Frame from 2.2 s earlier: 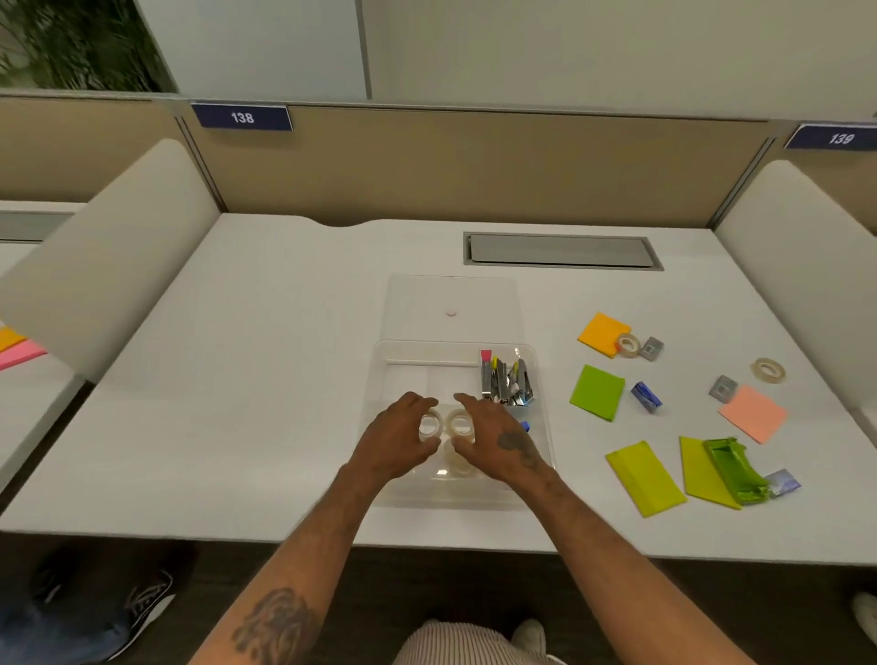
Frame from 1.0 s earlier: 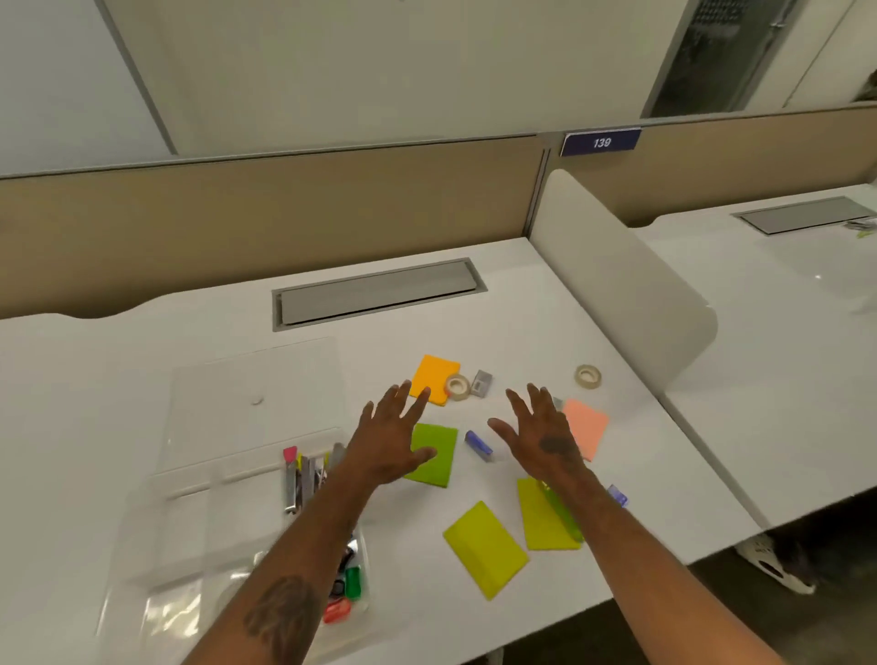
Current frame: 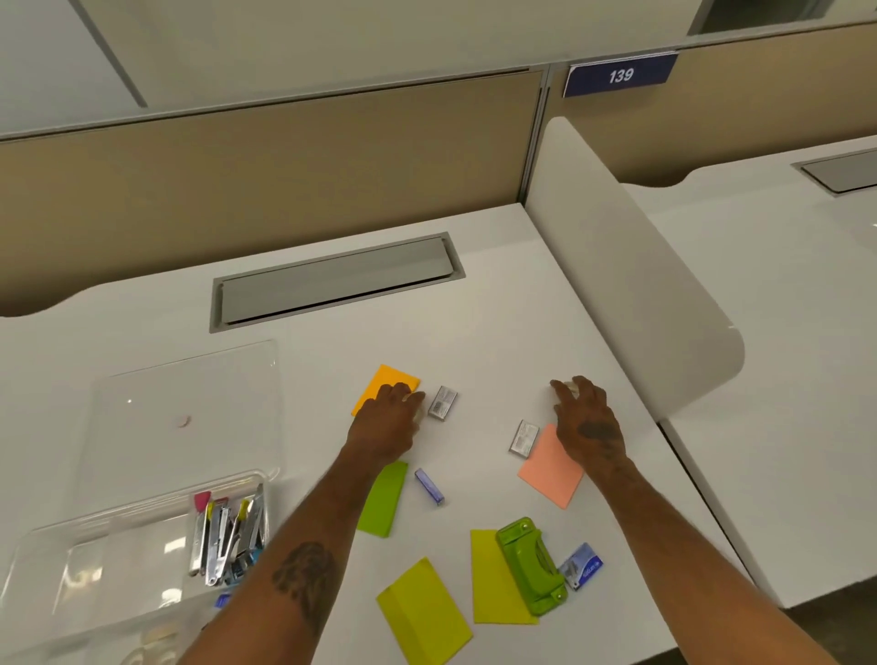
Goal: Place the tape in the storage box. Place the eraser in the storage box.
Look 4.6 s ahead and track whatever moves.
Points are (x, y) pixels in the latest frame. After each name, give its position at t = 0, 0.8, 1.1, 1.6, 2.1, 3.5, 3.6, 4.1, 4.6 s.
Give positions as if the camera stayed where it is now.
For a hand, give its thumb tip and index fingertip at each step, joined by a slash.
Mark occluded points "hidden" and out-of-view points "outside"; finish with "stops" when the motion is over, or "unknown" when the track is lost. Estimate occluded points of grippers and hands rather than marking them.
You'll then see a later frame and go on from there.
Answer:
beige tape roll: hidden (195, 536) (86, 638) outside hidden hidden hidden hidden hidden
beige tape roll: (490, 425) (301, 499) (160, 621) outside hidden hidden hidden hidden hidden
blue-sleeved eraser: (429, 485) (429, 485) (429, 485) (429, 485) (429, 485) (429, 485) (429, 485) (348, 486) (243, 487)
blue-sleeved eraser: (581, 565) (581, 565) (581, 565) (581, 565) (581, 565) (581, 565) (581, 565) (598, 522) (332, 476)
left hand: (413, 420)/(419, 388) (201, 549)/(201, 500) (95, 658)/(98, 592) outside outside/(101, 628) (448, 535)/(444, 468) (452, 525)/(448, 466) (433, 495)/(434, 482) (252, 505)/(249, 464)
right hand: (562, 408)/(559, 383) (282, 529)/(302, 482) (138, 656)/(152, 584) outside/(123, 618) (200, 655)/(242, 563) (579, 597)/(569, 535) (575, 595)/(564, 540) (580, 553)/(580, 520) (333, 503)/(329, 450)

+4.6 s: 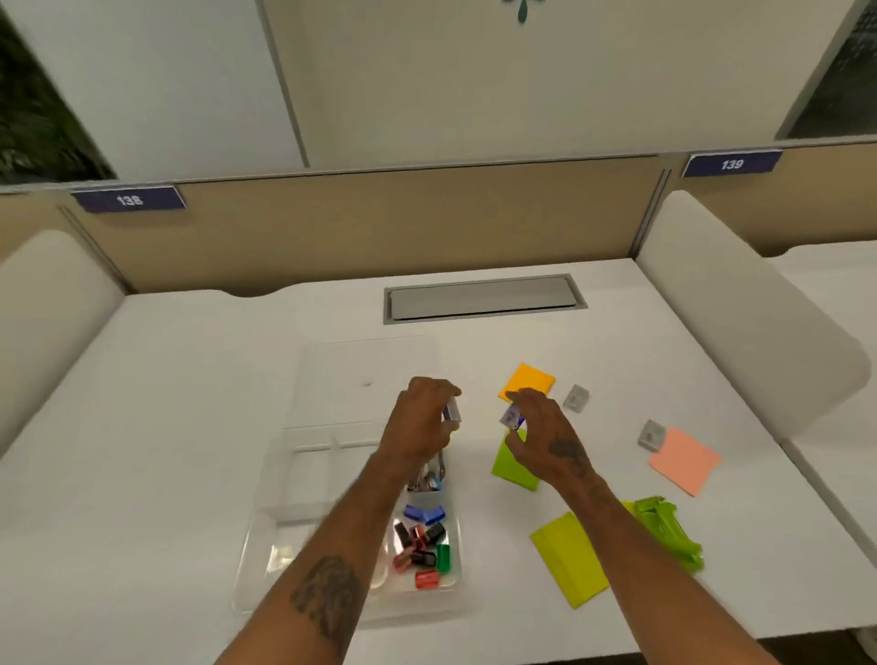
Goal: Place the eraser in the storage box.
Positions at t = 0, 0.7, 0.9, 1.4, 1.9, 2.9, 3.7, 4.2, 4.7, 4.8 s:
blue-sleeved eraser: (452, 410) (341, 468) (345, 470) (356, 463) stops
blue-sleeved eraser: (513, 417) (369, 460) (374, 465) (376, 472) stops
grey eraser: (577, 398) (577, 398) (577, 398) (577, 398) (577, 398) hidden (449, 385) (324, 449) (343, 467) (343, 468)
grey eraser: (652, 436) (652, 436) (652, 436) (652, 436) (652, 436) (652, 436) (502, 414) (371, 445) (375, 481) (375, 481)
left hand: (457, 424)/(456, 395) (344, 487)/(342, 433) (350, 490)/(348, 432) (362, 489)/(349, 420) (439, 456)/(422, 390) (596, 412)/(588, 379) (459, 393)/(444, 381) (340, 468)/(330, 435) (349, 490)/(347, 431) (355, 487)/(346, 417)
right hand: (514, 436)/(512, 397) (362, 485)/(351, 426) (365, 491)/(355, 427) (374, 474)/(391, 414) (470, 451)/(499, 405) (635, 457)/(640, 426) (495, 425)/(503, 397) (356, 461)/(355, 409) (364, 456)/(367, 410) (360, 455)/(374, 408)

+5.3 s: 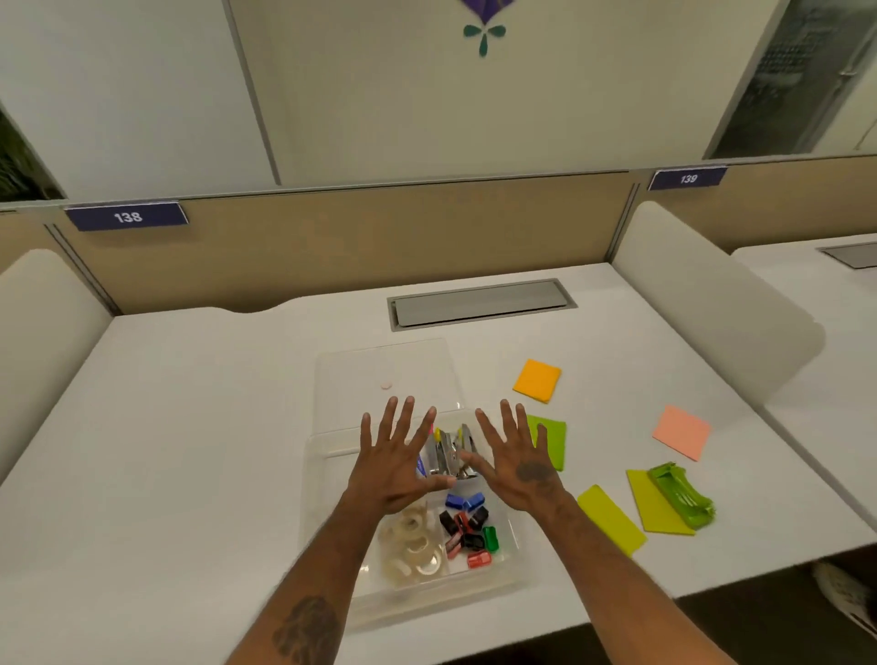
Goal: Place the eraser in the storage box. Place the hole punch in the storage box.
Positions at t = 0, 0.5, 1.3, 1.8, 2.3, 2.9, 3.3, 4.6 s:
green hole punch: (681, 494) (681, 494) (681, 485) (664, 451) (514, 469) (352, 524) (342, 552) (343, 562)
left hand: (454, 476)/(430, 405) (596, 480)/(571, 411) (693, 478)/(669, 490) (665, 441)/(665, 450) (503, 453)/(510, 463) (346, 572)/(323, 477) (334, 613)/(305, 503) (409, 531)/(375, 450)
right hand: (467, 453)/(485, 407) (617, 472)/(630, 450) (689, 507)/(695, 486) (684, 456)/(675, 428) (523, 455)/(515, 438) (361, 518)/(345, 481) (345, 540)/(336, 508) (443, 486)/(466, 448)

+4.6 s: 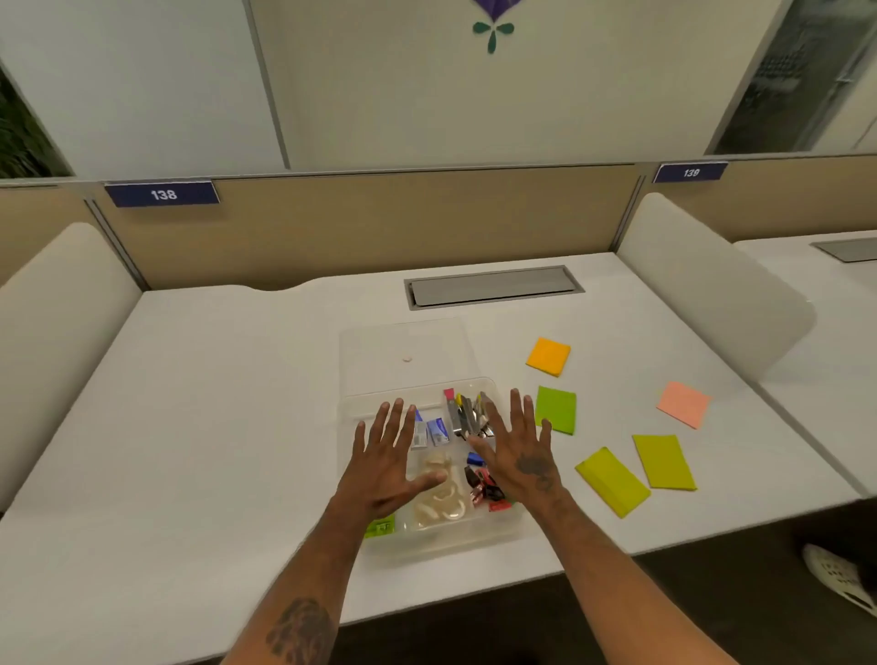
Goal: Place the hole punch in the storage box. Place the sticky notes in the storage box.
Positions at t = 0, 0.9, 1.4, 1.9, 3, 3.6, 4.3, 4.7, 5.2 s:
yellow sticky note pad: (612, 481) (612, 481) (617, 475) (614, 458) (334, 418) (297, 429) (332, 412) (371, 408) (371, 437)
yellow sticky note pad: (665, 462) (665, 462) (664, 459) (663, 444) (409, 404) (363, 427) (360, 426) (360, 426) hidden
left hand: (442, 472)/(409, 405) (647, 508)/(599, 441) (631, 512)/(597, 441) (610, 469)/(593, 420) (315, 405)/(320, 401) (277, 416)/(282, 413) (313, 401)/(318, 396) (371, 431)/(337, 397) (368, 457)/(334, 409)
right hand: (472, 435)/(490, 406) (659, 468)/(678, 449) (655, 475)/(687, 432) (664, 435)/(670, 440) (427, 390)/(427, 382) (380, 409)/(373, 409) (353, 374)/(355, 376) (387, 390)/(380, 380) (383, 413)/(374, 407)

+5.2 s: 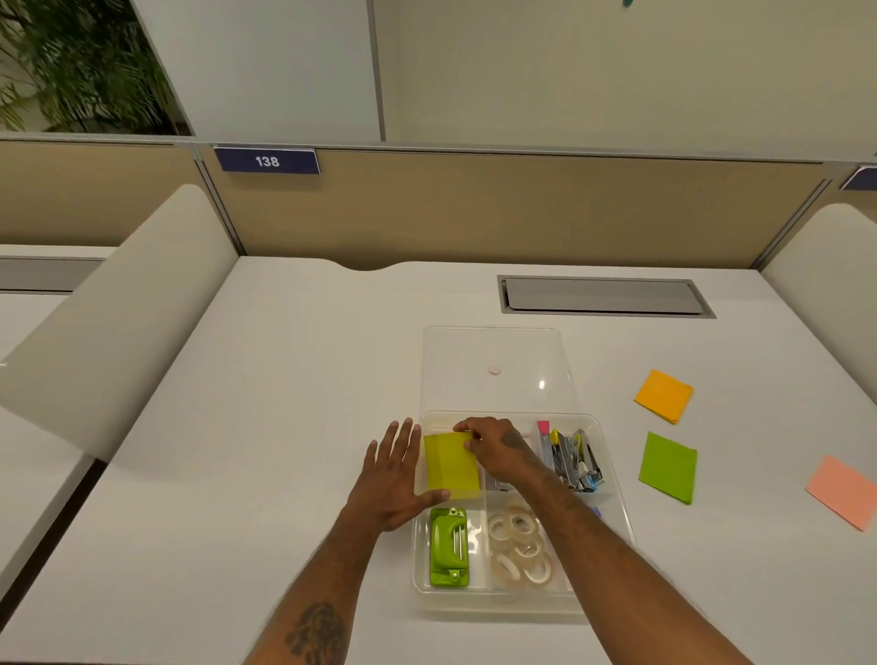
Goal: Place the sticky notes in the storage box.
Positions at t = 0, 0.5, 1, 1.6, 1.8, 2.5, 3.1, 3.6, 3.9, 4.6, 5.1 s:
green sticky note pad: (669, 468) (669, 468) (669, 468) (669, 468) (669, 468) (674, 461) (673, 484) (675, 447) (614, 429) (409, 447) (390, 453)
pink sticky note pad: (844, 492) (844, 492) (844, 492) (844, 492) (844, 492) (828, 473) (825, 493) (787, 451) (714, 424) (497, 439) (454, 457)
left hand: (447, 491)/(414, 424) (447, 479)/(414, 416) (510, 474)/(479, 403) (685, 471)/(651, 403) (707, 473)/(673, 413) (700, 485)/(648, 429) (707, 507)/(644, 458) (679, 438)/(662, 440) (612, 414)/(607, 425) (396, 431)/(403, 442) (374, 437)/(382, 449)
right hand: (467, 440)/(457, 429) (474, 428)/(478, 410) (560, 441)/(591, 412) (755, 466)/(779, 456) (811, 479)/(837, 475) (815, 488)/(860, 478) (815, 504)/(858, 502) (806, 448)/(808, 442) (727, 428)/(753, 402) (511, 425)/(506, 403) (468, 432)/(459, 427)

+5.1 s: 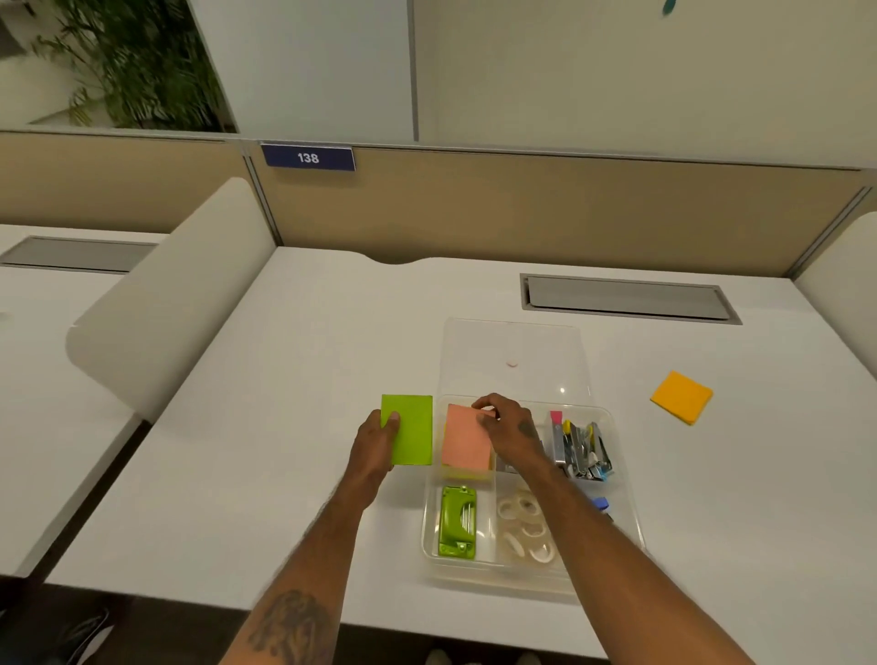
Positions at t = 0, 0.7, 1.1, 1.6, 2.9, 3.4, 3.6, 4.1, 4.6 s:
green sticky note pad: (407, 429) (466, 420) (472, 439) stops
pink sticky note pad: (467, 437) (452, 447) stops
orange sticky note pad: (681, 396) (681, 396) (681, 396) (681, 396) (676, 394) (676, 405) (679, 400) (620, 377) (488, 420)
left hand: (393, 412)/(400, 424) (465, 418)/(444, 399) (468, 465)/(438, 411) (469, 464)/(437, 408) (616, 432)/(586, 395) (617, 431)/(588, 393) (613, 432)/(584, 393) (512, 452)/(479, 405) (461, 474)/(430, 423)
right hand: (482, 415)/(473, 410) (482, 402)/(477, 389) (487, 418)/(478, 408) (495, 417)/(492, 402) (678, 406)/(700, 376) (683, 411)/(707, 378) (687, 401)/(704, 384) (649, 368)/(649, 360) (509, 400)/(506, 393)

